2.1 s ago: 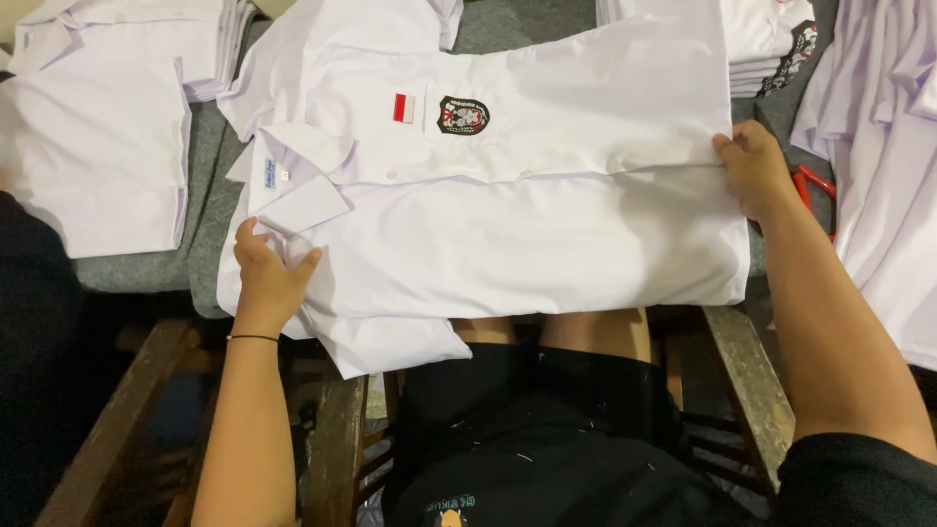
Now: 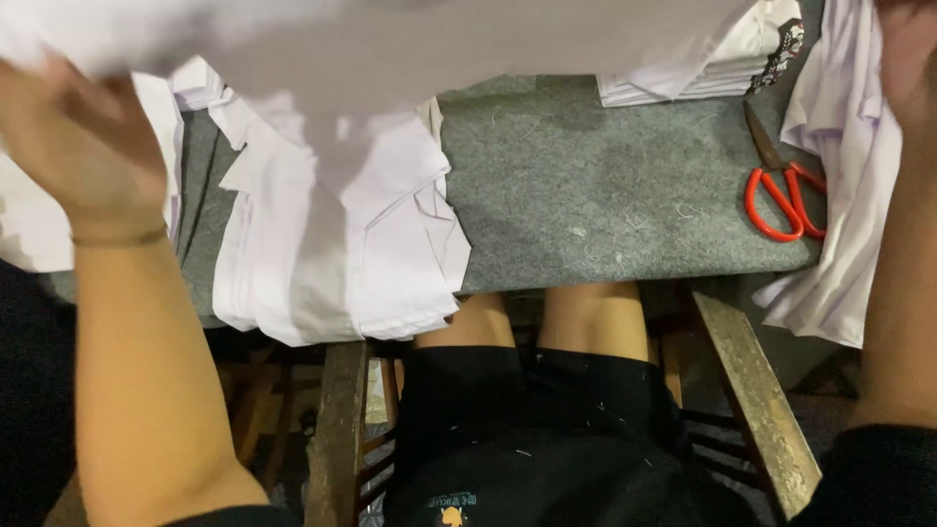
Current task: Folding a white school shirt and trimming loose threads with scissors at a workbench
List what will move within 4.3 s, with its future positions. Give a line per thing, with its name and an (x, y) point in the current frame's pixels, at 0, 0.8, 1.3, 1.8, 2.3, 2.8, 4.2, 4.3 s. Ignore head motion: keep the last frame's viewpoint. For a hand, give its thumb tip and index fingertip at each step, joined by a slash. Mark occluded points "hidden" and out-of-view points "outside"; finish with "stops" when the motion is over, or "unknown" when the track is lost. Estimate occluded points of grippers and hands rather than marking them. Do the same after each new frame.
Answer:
white school shirt with badge: (468, 37) (505, 255) (497, 247) stops
left hand: (105, 79)/(94, 3) (305, 396)/(320, 367) (321, 341)/(313, 348) (473, 260)/(472, 251) (465, 254)/(459, 255) (460, 254)/(452, 256) (456, 258)/(429, 273) (456, 259)/(429, 274)
right hand: (842, 36)/(831, 53) (778, 297)/(777, 310) (738, 282)/(728, 295) (558, 184)/(550, 197) (527, 93)/(528, 124) (531, 80)/(527, 120) (457, 145)/(450, 157) (490, 92)/(487, 96)

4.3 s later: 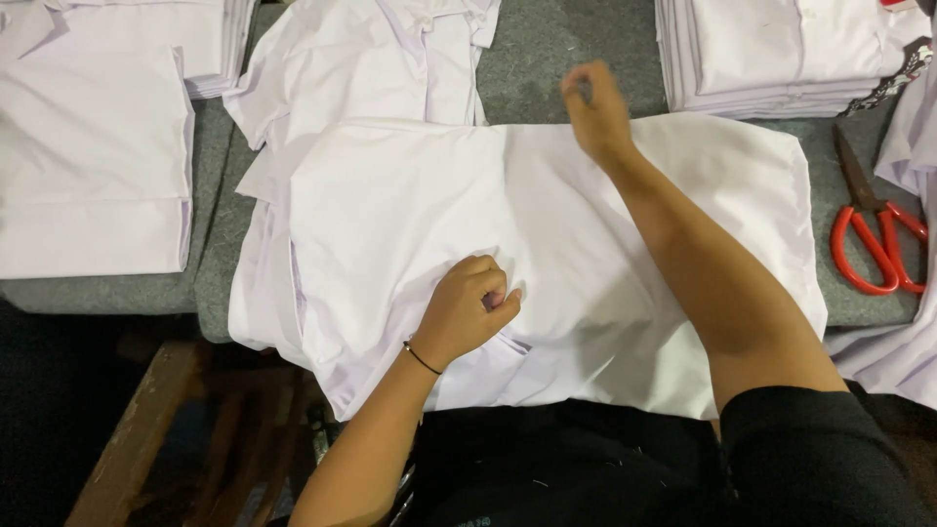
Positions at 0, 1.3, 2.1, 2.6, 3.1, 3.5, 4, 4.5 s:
white school shirt with badge: (549, 263) (572, 262) stops
left hand: (515, 292)/(484, 310) (345, 154)/(335, 165) (462, 252)/(462, 208) (502, 286)/(479, 236) (494, 286)/(474, 236) (483, 281)/(462, 229) (364, 130)/(341, 106) (348, 121)/(344, 131)
right hand: (561, 92)/(555, 97) (810, 153)/(801, 154) (649, 253)/(649, 217) (816, 243)/(854, 211) (797, 171)/(797, 165) (778, 197)/(783, 173) (788, 135)/(809, 116) (802, 136)/(812, 142)

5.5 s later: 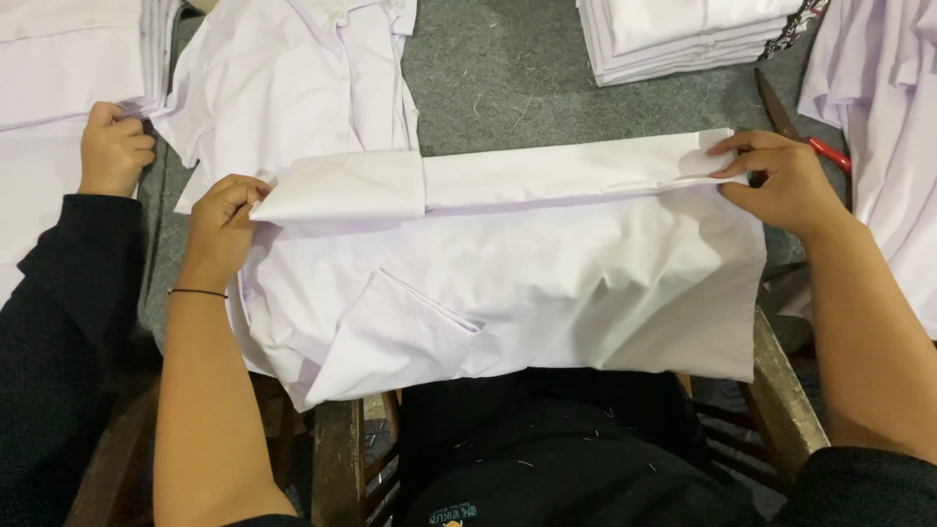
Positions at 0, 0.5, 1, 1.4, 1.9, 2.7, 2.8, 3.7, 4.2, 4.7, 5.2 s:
left hand: (260, 207)/(261, 220) (255, 222)/(258, 236) (256, 224)/(265, 240) (234, 227)/(272, 229) (394, 247)/(382, 201) (335, 256)/(270, 212) (328, 265)/(261, 214) (316, 231)/(299, 226) (415, 237)/(379, 175) (411, 314)/(412, 281) (417, 239)/(413, 235)
right hand: (728, 184)/(716, 178) (731, 186)/(717, 180) (732, 191)/(719, 185) (742, 194)/(728, 192) (628, 236)/(620, 205) (606, 239)/(603, 209) stops

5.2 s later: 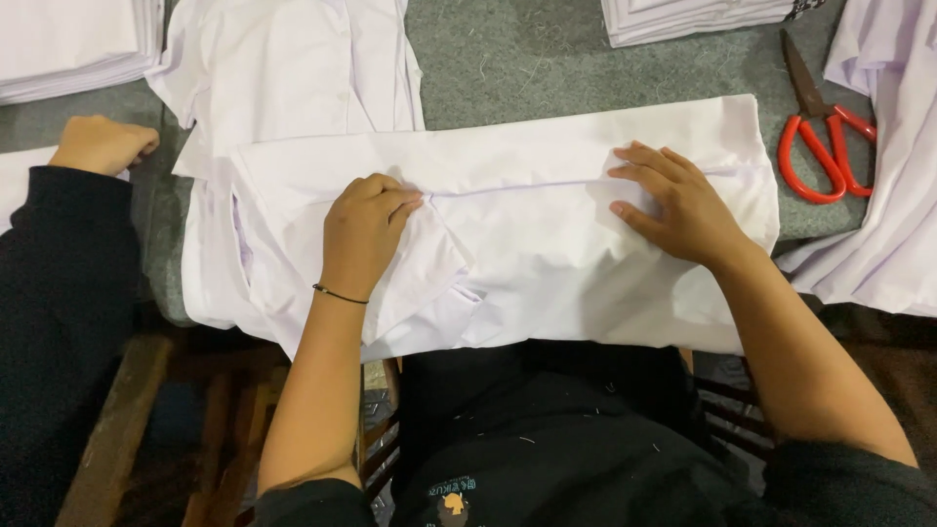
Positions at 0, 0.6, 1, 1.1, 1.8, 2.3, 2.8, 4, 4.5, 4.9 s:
left hand: (417, 203)/(413, 199) (503, 288)/(499, 291) (398, 211)/(400, 185) (407, 226)/(384, 175) (359, 214)/(312, 175) (383, 238)/(343, 184) (351, 310)/(371, 257) (377, 190)/(348, 149) (442, 208)/(436, 165) (430, 295)/(430, 247)
right hand: (615, 208)/(614, 176) (615, 208)/(612, 177) (615, 207)/(613, 175) (615, 207)/(613, 175) (613, 205)/(611, 174) (613, 205)/(612, 174) (614, 206)/(613, 175) (614, 207)/(614, 175) (615, 207)/(613, 175) (628, 232)/(625, 207)

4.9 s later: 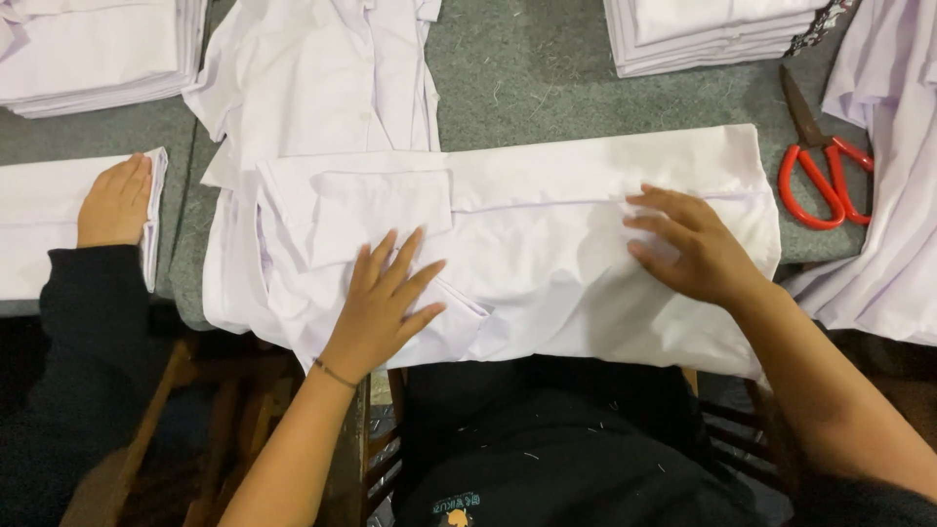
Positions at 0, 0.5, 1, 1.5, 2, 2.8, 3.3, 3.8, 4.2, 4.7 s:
white school shirt with badge: (515, 250) (514, 256) (504, 252) (512, 259) (513, 249) (512, 276) (509, 274) (508, 262) stops
left hand: (441, 305)/(442, 260) (363, 355)/(358, 354) (244, 371)/(229, 339) (340, 413)/(293, 379) (258, 439)/(236, 451) (292, 458)/(301, 440) (322, 469)/(336, 459) (328, 446)/(326, 440) (463, 336)/(467, 308) (475, 316)/(484, 289)
right hand: (632, 251)/(629, 227) (680, 382)/(667, 348) (772, 336)/(762, 322) (825, 314)/(820, 302) (898, 325)/(891, 327) (489, 328)/(439, 318) (485, 300)/(469, 295) (488, 312)/(467, 275) (555, 321)/(536, 292) (568, 298)/(558, 238)

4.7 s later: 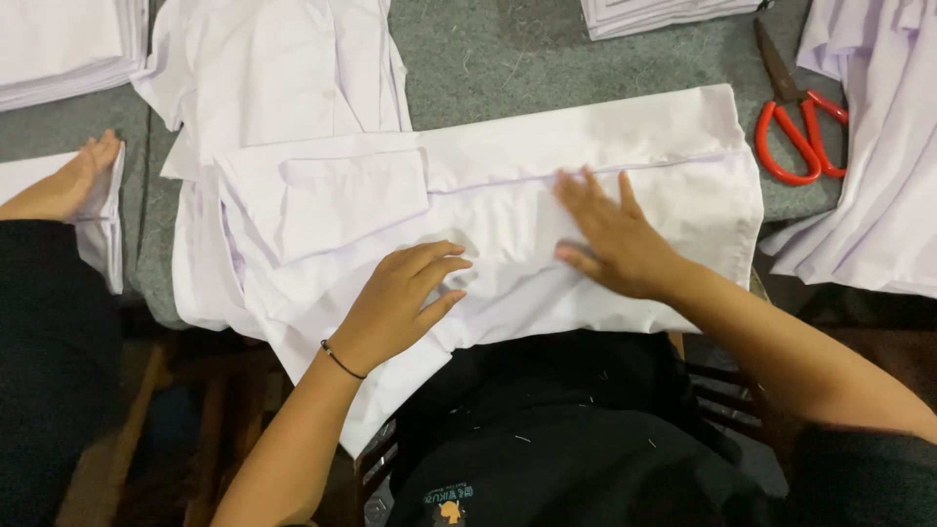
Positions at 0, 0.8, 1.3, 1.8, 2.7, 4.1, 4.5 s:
white school shirt with badge: (493, 231) (495, 231) (496, 242) (501, 207) (493, 208) (489, 143) (486, 158)
left hand: (461, 293)/(468, 265) (287, 394)/(328, 360) (291, 394)/(315, 373) (215, 273)/(220, 251) (253, 249)/(245, 263) (252, 145)/(221, 150) (249, 189)/(232, 185)
right hand: (555, 269)/(542, 208) (636, 353)/(623, 324) (737, 307)/(726, 291) (787, 175)/(794, 173) (747, 180)/(757, 170) (756, 52)/(760, 22) (729, 122)/(769, 84)

